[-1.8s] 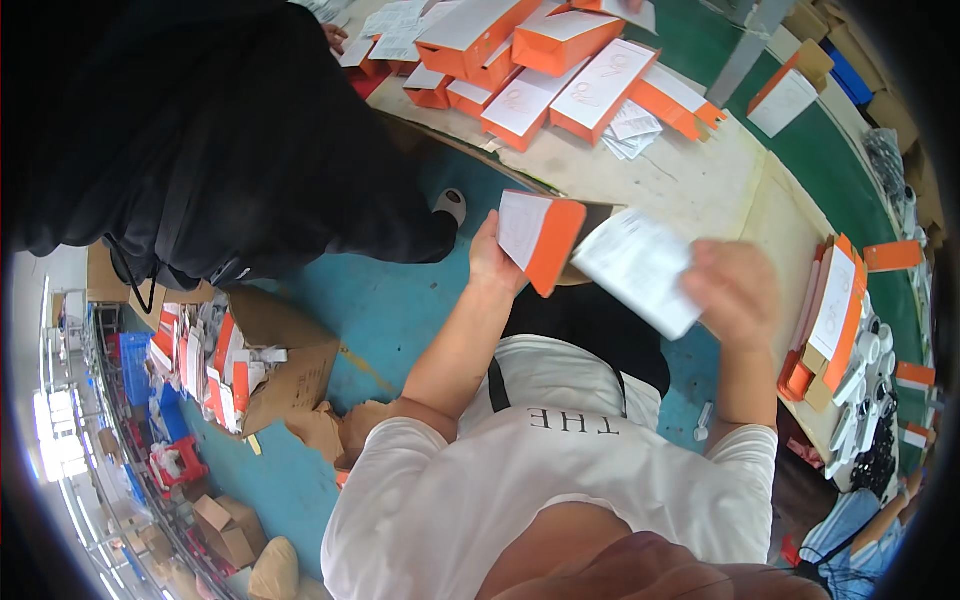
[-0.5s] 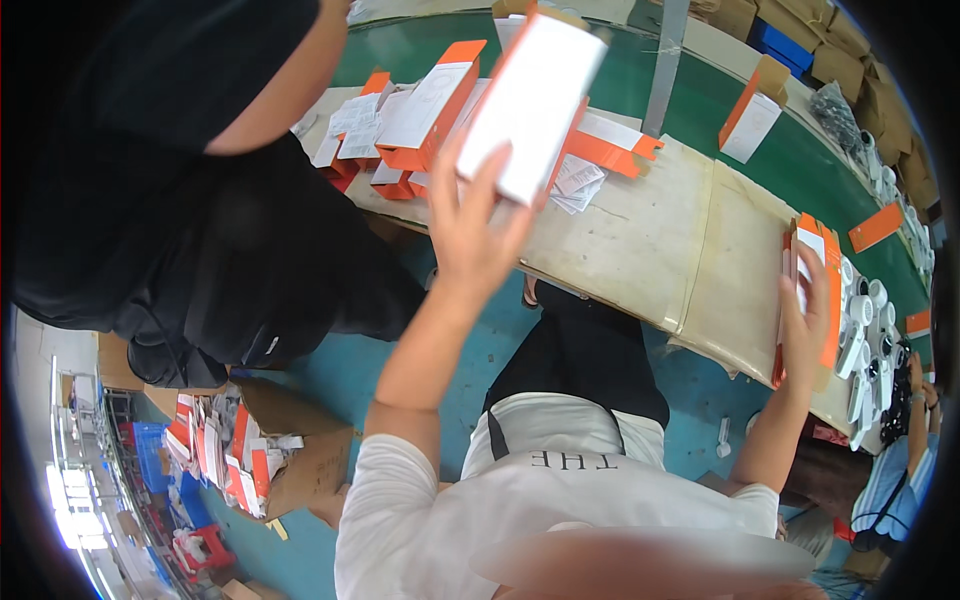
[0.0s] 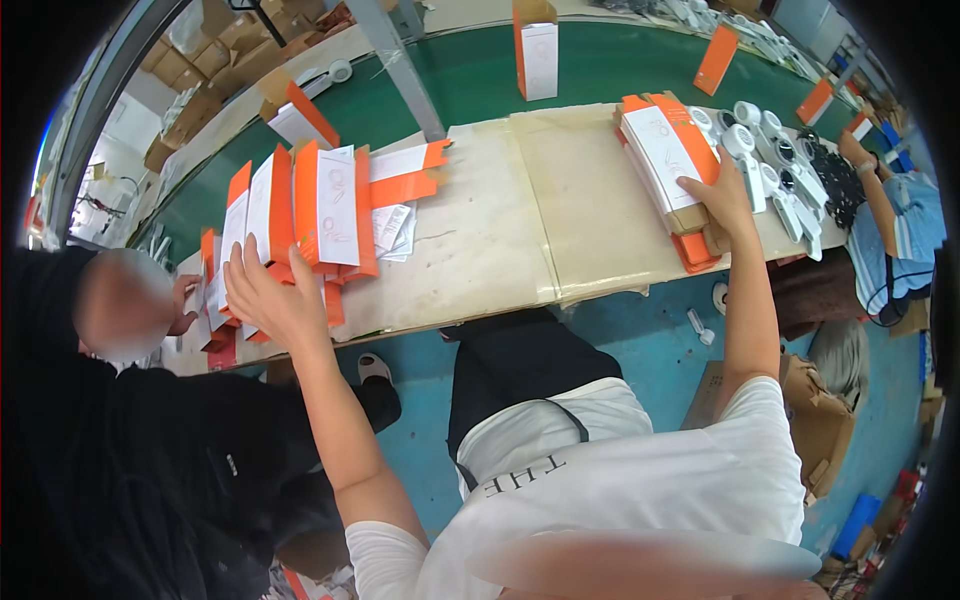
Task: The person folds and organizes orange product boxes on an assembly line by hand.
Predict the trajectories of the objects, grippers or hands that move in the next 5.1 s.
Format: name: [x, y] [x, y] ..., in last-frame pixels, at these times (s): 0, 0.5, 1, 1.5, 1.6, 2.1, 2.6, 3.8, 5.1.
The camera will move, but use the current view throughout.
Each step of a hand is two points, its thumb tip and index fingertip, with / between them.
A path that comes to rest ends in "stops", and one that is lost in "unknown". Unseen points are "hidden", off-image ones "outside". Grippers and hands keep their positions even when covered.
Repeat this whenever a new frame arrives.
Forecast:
orange and white product box: [670, 154] [567, 189] [467, 250] [499, 321] [506, 322] [489, 324] [466, 345] [459, 352] [431, 373]
left hand: [299, 248]/[260, 236] [518, 264]/[456, 198] [477, 287]/[464, 257] [508, 353]/[455, 317] [535, 371]/[459, 315] [486, 369]/[438, 318] [444, 360]/[391, 325] [449, 364]/[427, 356] [359, 371]/[382, 348]
right hand: [682, 180]/[717, 150] [635, 222]/[627, 192] [514, 333]/[498, 286] [500, 303]/[466, 256] [511, 309]/[468, 262] [492, 322]/[460, 269] [466, 351]/[448, 277] [452, 359]/[410, 334] [412, 224]/[399, 210]

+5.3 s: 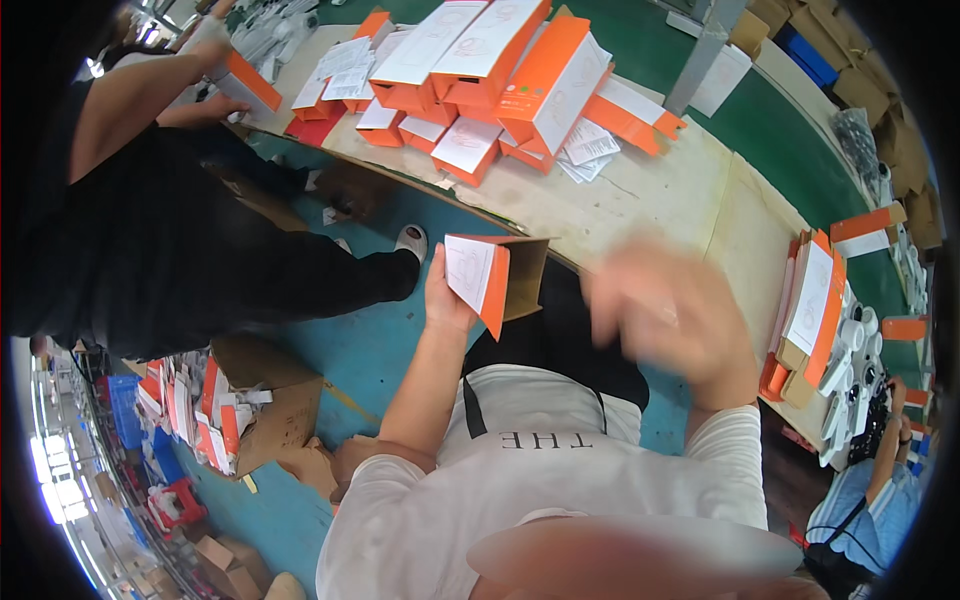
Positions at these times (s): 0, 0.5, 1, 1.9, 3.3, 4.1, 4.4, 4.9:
orange and white product box: [492, 279] [499, 256] [507, 251] [539, 269] [424, 38] stops
orange and white product box: [814, 300] [814, 300] [814, 300] [814, 300] [818, 308] [829, 302] [842, 299] [841, 292]
white paper leaflet: [590, 142] [588, 141] [635, 150] hidden hidden hidden hidden hidden
left hand: [440, 245]/[475, 234] [453, 253]/[482, 241] [455, 259]/[485, 247] [476, 259]/[509, 258] [346, 82]/[331, 70] [635, 261]/[643, 253] [652, 275]/[660, 267] [695, 301]/[700, 293]
right hand: [626, 331]/[605, 299] [617, 154]/[613, 142] [660, 163]/[657, 149] [587, 313]/[581, 295] [787, 333]/[807, 319] [821, 352]/[827, 346] [845, 353]/[847, 349] [851, 337]/[860, 324]

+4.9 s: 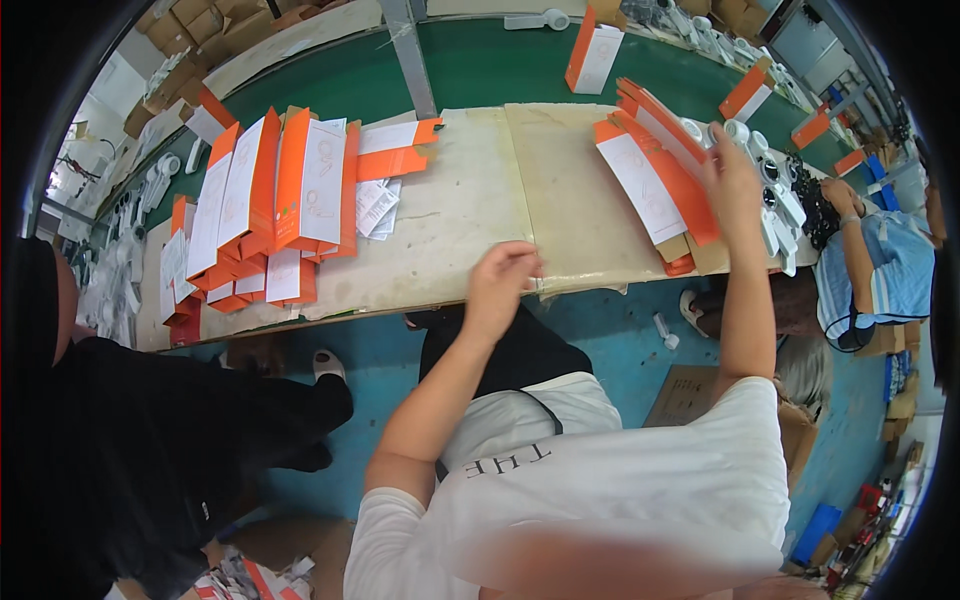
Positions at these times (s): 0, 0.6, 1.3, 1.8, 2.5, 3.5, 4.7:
orange and white product box: [667, 135] [697, 139] [452, 293] [459, 332] [439, 327] [440, 342] [414, 373]
left hand: [538, 257]/[541, 246] [631, 191]/[625, 187] [447, 319]/[430, 286] [470, 369]/[420, 321] [423, 344]/[390, 313] [431, 356]/[409, 351] [313, 359]/[323, 345]
right hand: [711, 160]/[711, 142] [762, 162]/[762, 148] [469, 252]/[462, 211] [470, 320]/[438, 262] [459, 294]/[414, 270] [444, 346]/[404, 319] [393, 208]/[382, 199]

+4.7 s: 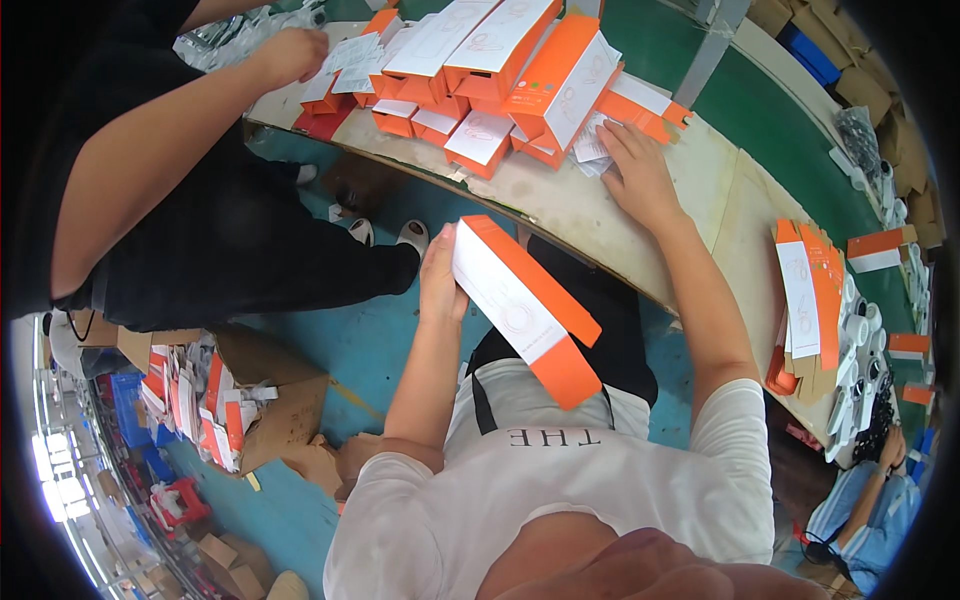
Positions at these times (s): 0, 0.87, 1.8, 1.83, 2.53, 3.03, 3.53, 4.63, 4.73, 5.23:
orange and white product box: [522, 304] [511, 254] [535, 266] [538, 264] [391, 51] [413, 19] stops
orange and white product box: [807, 297] [807, 297] [807, 297] [807, 297] [807, 297] [812, 294] [689, 262] [510, 282] [528, 265] [439, 153]
white paper leaflet: [594, 138] [676, 177] [546, 304] [544, 300] hidden hidden hidden hidden hidden hidden
left hand: [447, 228]/[461, 222] [468, 246]/[496, 234] [478, 250]/[506, 252] [481, 254]/[499, 249] [390, 138]/[339, 105] [372, 33]/[366, 28] [652, 231]/[634, 157] [550, 303]/[485, 211] [543, 300]/[490, 216] [435, 119]/[388, 72]
right hand: [610, 156]/[607, 142] [659, 180]/[653, 167] [580, 327]/[555, 317] [583, 316]/[562, 306] [663, 141]/[689, 62] [783, 303]/[811, 284] [755, 270]/[753, 233] [564, 275]/[524, 219] [560, 253]/[525, 198] [496, 64]/outside

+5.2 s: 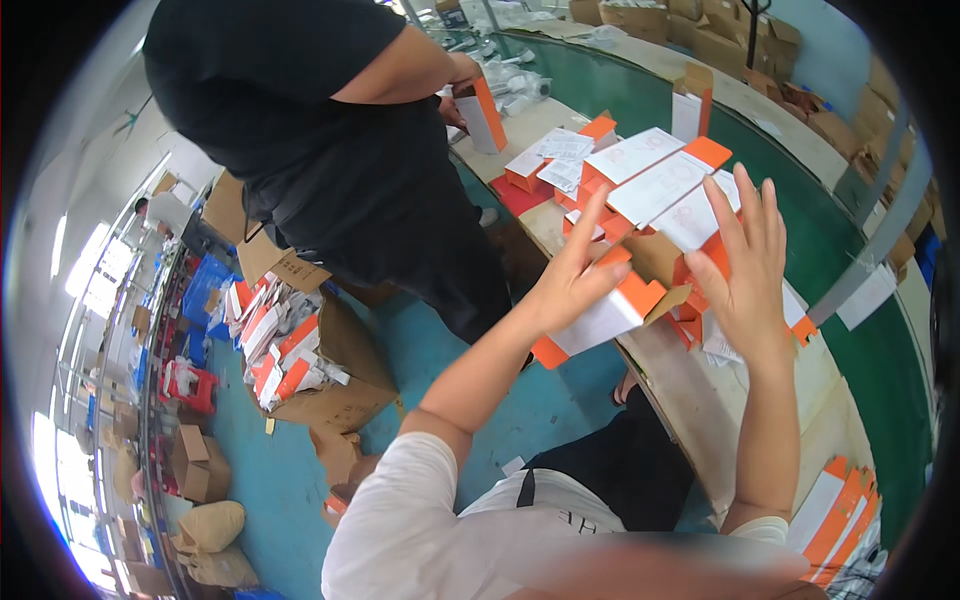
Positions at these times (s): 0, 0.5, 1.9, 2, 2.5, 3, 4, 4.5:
orange and white product box: [615, 303] [616, 291] [643, 387] [655, 392] [623, 305] [621, 309] [633, 323] [634, 332]
left hand: [624, 269]/[603, 200] [630, 222]/[623, 194] [624, 392]/[622, 322] [631, 388]/[628, 315] [644, 259]/[632, 190] [652, 254]/[644, 203] [670, 275]/[661, 219] [670, 278]/[660, 224]
right hand: [690, 251]/[711, 188] [701, 219]/[705, 189] [644, 393]/[675, 324] [651, 391]/[681, 322] [723, 213]/[723, 207] [713, 223]/[715, 202] [706, 242]/[712, 215] [715, 241]/[724, 204]

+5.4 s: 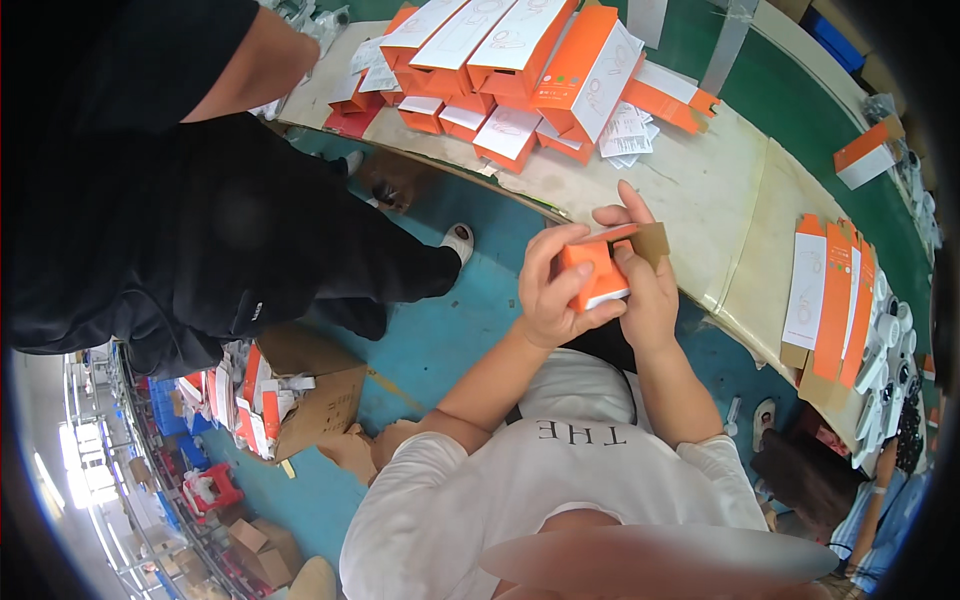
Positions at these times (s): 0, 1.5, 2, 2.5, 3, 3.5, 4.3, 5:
orange and white product box: [606, 270] [449, 226] [320, 269] [518, 242] [538, 266] [572, 246] [589, 187] outside
white paper leaflet: [624, 130] [624, 130] [620, 141] [600, 117] [566, 276] hidden hidden hidden
left hand: [620, 307]/[578, 255] [470, 256]/[416, 211] [206, 322]/[207, 294] [390, 189]/[432, 166] [472, 242]/[505, 225] [506, 255]/[510, 244] [584, 277]/[553, 230] outside
right hand: [618, 254]/[614, 191] [611, 200]/[575, 191] [640, 129]/[623, 116] [649, 119]/[649, 113] [611, 300]/[592, 286] [602, 278]/[594, 252] [655, 204]/[659, 184] [834, 294]/[854, 290]

